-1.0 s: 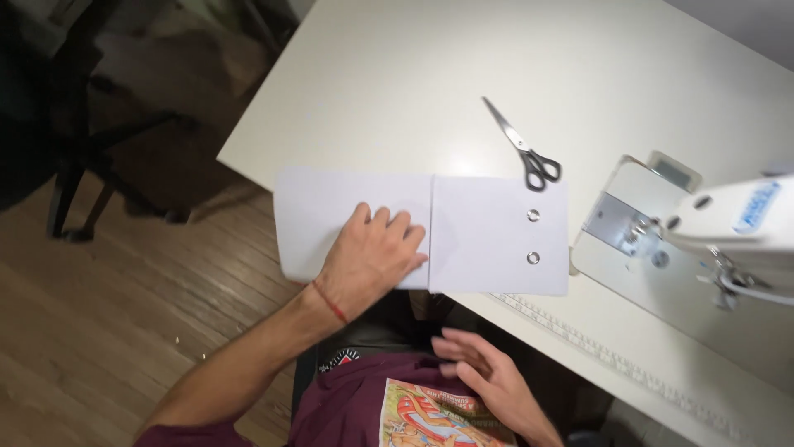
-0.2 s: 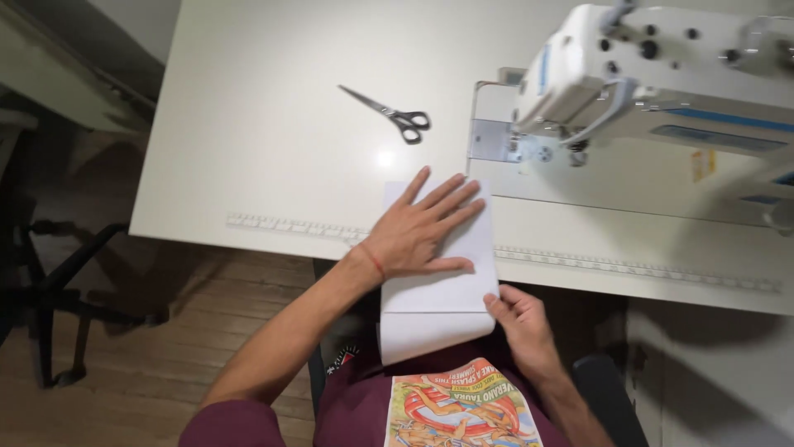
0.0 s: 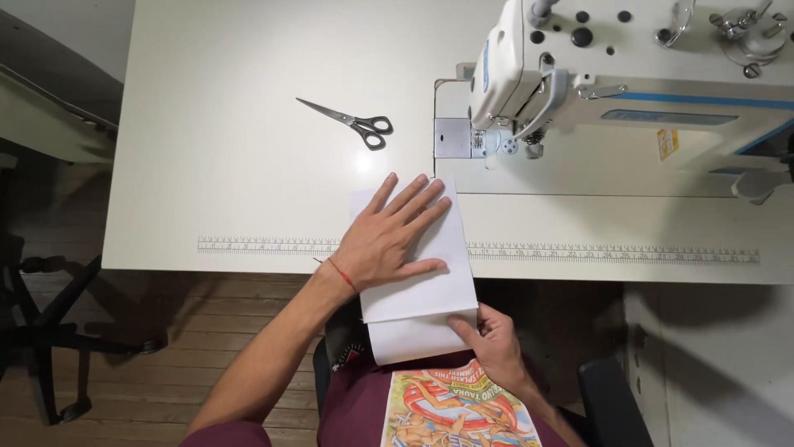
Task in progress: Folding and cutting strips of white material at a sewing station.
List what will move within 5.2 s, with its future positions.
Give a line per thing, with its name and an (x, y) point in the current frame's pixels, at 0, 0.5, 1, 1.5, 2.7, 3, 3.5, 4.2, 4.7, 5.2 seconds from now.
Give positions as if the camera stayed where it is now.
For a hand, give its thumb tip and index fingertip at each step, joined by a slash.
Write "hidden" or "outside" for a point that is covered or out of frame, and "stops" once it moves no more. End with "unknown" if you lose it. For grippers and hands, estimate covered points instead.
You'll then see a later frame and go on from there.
white fabric strip with eyelets: (417, 276) (416, 281) (416, 278) (416, 278) (435, 247) (434, 250) (433, 252) (429, 236) stops
left hand: (447, 269)/(449, 198) (448, 274)/(450, 203) (451, 276)/(450, 199) (449, 283)/(450, 200) (450, 160)/(425, 99) (468, 181)/(456, 115) (474, 271)/(480, 182) (468, 258)/(475, 170) stops
right hand: (452, 321)/(450, 311) (453, 325)/(449, 309) (452, 326)/(448, 309) (470, 310)/(473, 335) (483, 286)/(497, 318) (484, 282)/(492, 315) (483, 288)/(487, 319) (477, 284)/(479, 264) stops

